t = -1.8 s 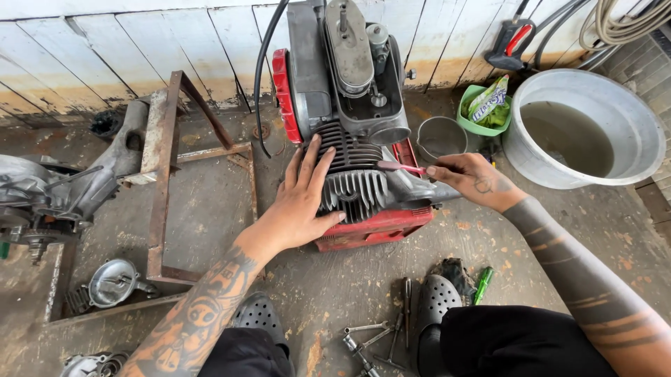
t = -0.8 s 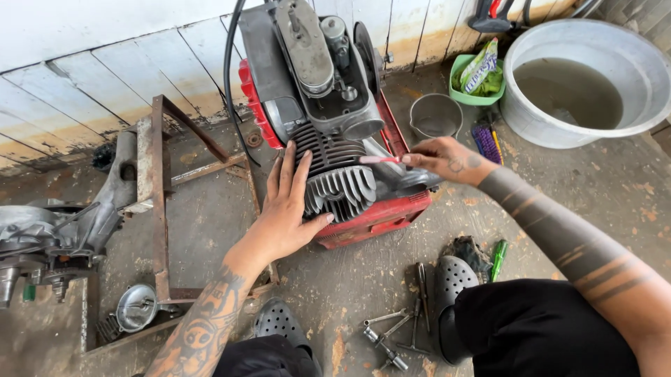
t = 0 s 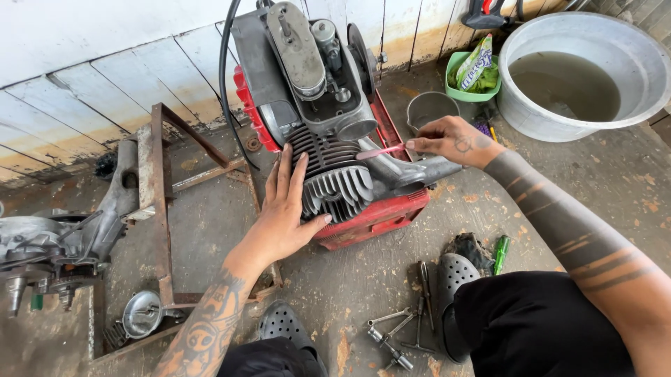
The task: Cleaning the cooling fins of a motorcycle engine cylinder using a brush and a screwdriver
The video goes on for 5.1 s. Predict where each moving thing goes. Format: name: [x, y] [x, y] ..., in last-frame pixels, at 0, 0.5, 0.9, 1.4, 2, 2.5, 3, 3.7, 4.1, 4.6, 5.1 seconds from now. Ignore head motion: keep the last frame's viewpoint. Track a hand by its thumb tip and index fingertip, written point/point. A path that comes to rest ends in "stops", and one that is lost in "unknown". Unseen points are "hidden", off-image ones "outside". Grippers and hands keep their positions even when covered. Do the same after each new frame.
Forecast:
red toothbrush: [392, 150] [383, 153] [359, 157] [371, 147] [367, 177] [371, 174] [400, 182] [409, 205] [394, 208] [384, 221] [363, 251]
left hand: [326, 216]/[304, 153] [324, 217]/[303, 153] [325, 218]/[304, 153] [320, 218]/[304, 153] [311, 215]/[300, 160] [306, 216]/[298, 160] [305, 219]/[297, 161] [295, 226]/[280, 168] [277, 263]/[262, 207] [262, 278]/[241, 228] [302, 240]/[298, 174]
right hand: [412, 148]/[421, 156] [402, 153]/[415, 159] [381, 154]/[407, 162] [388, 146]/[420, 149] [385, 170]/[406, 168] [390, 171]/[413, 157] [416, 178]/[439, 175] [408, 215]/[424, 219] [413, 217]/[430, 216] [402, 239]/[410, 248] [375, 267]/[370, 277]

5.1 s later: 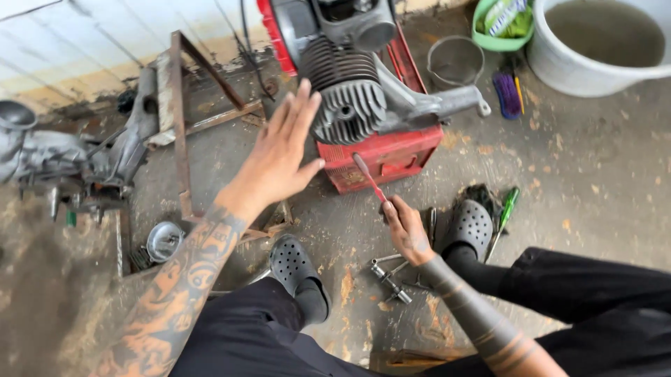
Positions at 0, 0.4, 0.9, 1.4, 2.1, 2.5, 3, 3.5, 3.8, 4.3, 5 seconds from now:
red toothbrush: [375, 187] [390, 199] [394, 198] [375, 190] [368, 152] [364, 130] [375, 110] [380, 94] [384, 134] [388, 138] [375, 172]
left hand: [317, 160]/[316, 89] [336, 154]/[346, 86] [332, 155]/[342, 90] [331, 159]/[336, 93] [329, 156]/[336, 93] [333, 156]/[337, 94] [330, 159]/[331, 99] [329, 161]/[329, 102] [329, 161]/[331, 104] [324, 164]/[332, 102] [315, 165]/[327, 104]
right hand: [386, 202]/[381, 213] [397, 212]/[397, 222] [399, 213]/[397, 221] [383, 206]/[378, 215] [377, 169]/[368, 183] [375, 155]/[370, 173] [392, 132]/[387, 154] [397, 111]/[391, 132] [397, 148]/[395, 173] [401, 153]/[397, 176] [385, 184]/[386, 206]

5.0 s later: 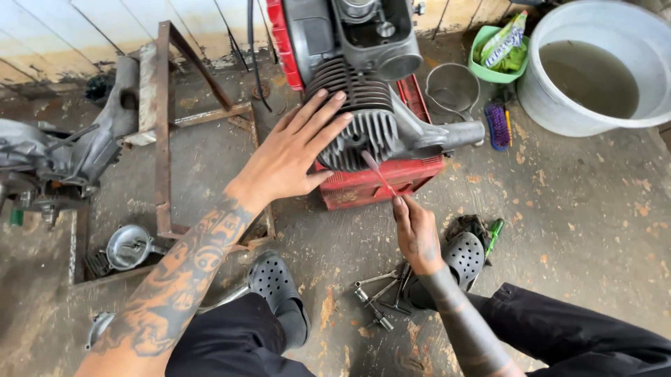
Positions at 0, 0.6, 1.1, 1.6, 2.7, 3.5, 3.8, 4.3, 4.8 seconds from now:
red toothbrush: [387, 185] [371, 200] [359, 201] [342, 204] [373, 176] [402, 196] [387, 198] [390, 186] [385, 190]
left hand: [328, 174]/[350, 114] [311, 171]/[339, 119] [305, 169]/[337, 124] [303, 166]/[334, 121] [309, 169]/[334, 127] [338, 177]/[354, 134] [342, 172]/[359, 133] [341, 168]/[354, 133] [339, 171]/[347, 132]
right hand: [398, 198]/[396, 220] [377, 220]/[365, 236] [362, 219]/[347, 235] [348, 222]/[333, 242] [378, 198]/[370, 206] [410, 214]/[402, 223] [398, 213]/[390, 215] [398, 199]/[389, 203] [393, 204]/[383, 217]

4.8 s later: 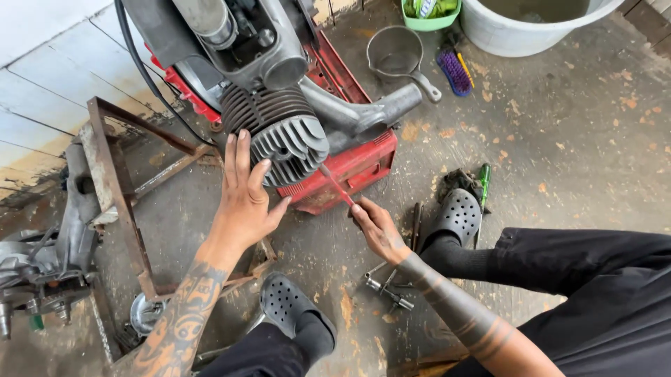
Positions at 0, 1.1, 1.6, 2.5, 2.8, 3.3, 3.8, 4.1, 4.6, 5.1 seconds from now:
red toothbrush: [343, 194] [339, 197] [337, 204] [329, 210] [331, 214] [337, 205] [322, 209] [318, 195] [328, 200] [338, 212]
left hand: [287, 193]/[269, 160] [285, 195]/[267, 159] [285, 195]/[267, 160] [286, 197]/[268, 164] [285, 196]/[268, 163] [285, 195]/[267, 157] [287, 196]/[270, 158] [286, 195]/[272, 154] [280, 185]/[269, 149] [266, 191]/[260, 146]
right hand: [353, 205]/[350, 219] [353, 211]/[343, 226] [351, 217]/[345, 236] [345, 225]/[340, 246] [349, 230]/[349, 249] [356, 226]/[353, 246] [340, 234]/[331, 240] [333, 215]/[325, 223] [342, 220]/[337, 223] [352, 225]/[346, 230]

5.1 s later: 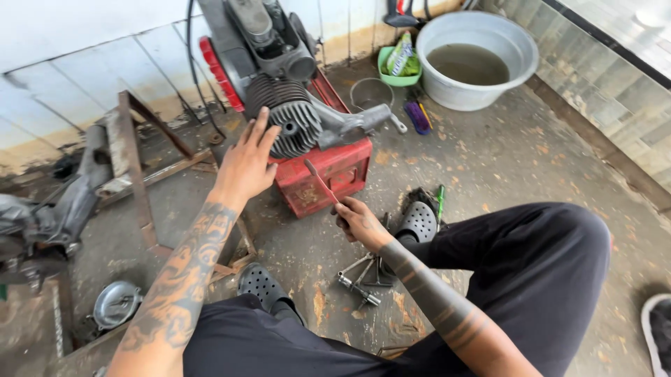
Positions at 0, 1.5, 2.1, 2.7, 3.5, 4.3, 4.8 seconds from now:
red toothbrush: [328, 192] [322, 78] [295, 102] [303, 94] [298, 95] [289, 103] [309, 109]
left hand: [273, 166]/[276, 128] [248, 179]/[233, 127] [247, 129]/[250, 123] [248, 130]/[240, 127] [252, 129]/[249, 133] stops
right hand: [339, 202]/[333, 208] [344, 81]/[338, 72] [317, 91]/[309, 88] [326, 87]/[317, 79] [322, 86]/[313, 80] [314, 92]/[306, 88] [337, 100]/[320, 97]

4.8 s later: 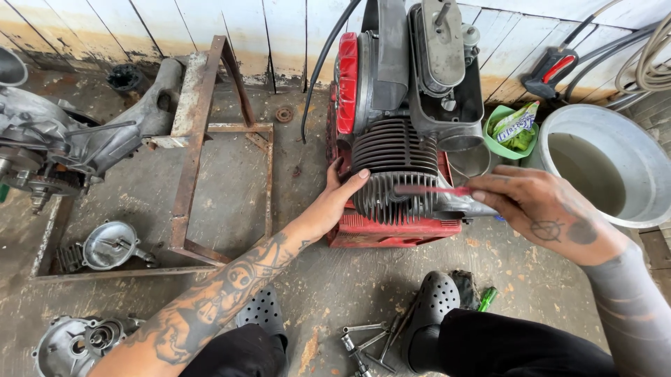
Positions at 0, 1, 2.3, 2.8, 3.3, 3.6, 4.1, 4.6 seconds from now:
red toothbrush: [446, 191] [448, 203] [464, 208] [458, 188] [454, 186] [460, 176] [464, 175] [454, 171]
left hand: [361, 174]/[341, 159] [407, 196]/[414, 157] [407, 195]/[415, 160] [406, 195]/[414, 160] [405, 197]/[398, 166] [394, 210]/[388, 157] [388, 210]/[386, 157] [389, 209]/[386, 157]
right hand: [489, 203]/[468, 186] [469, 213]/[456, 217] [490, 213]/[472, 213] [480, 196]/[464, 194] [482, 193]/[472, 200] [488, 187]/[483, 182] [489, 184]/[483, 177] [478, 183]/[473, 174]

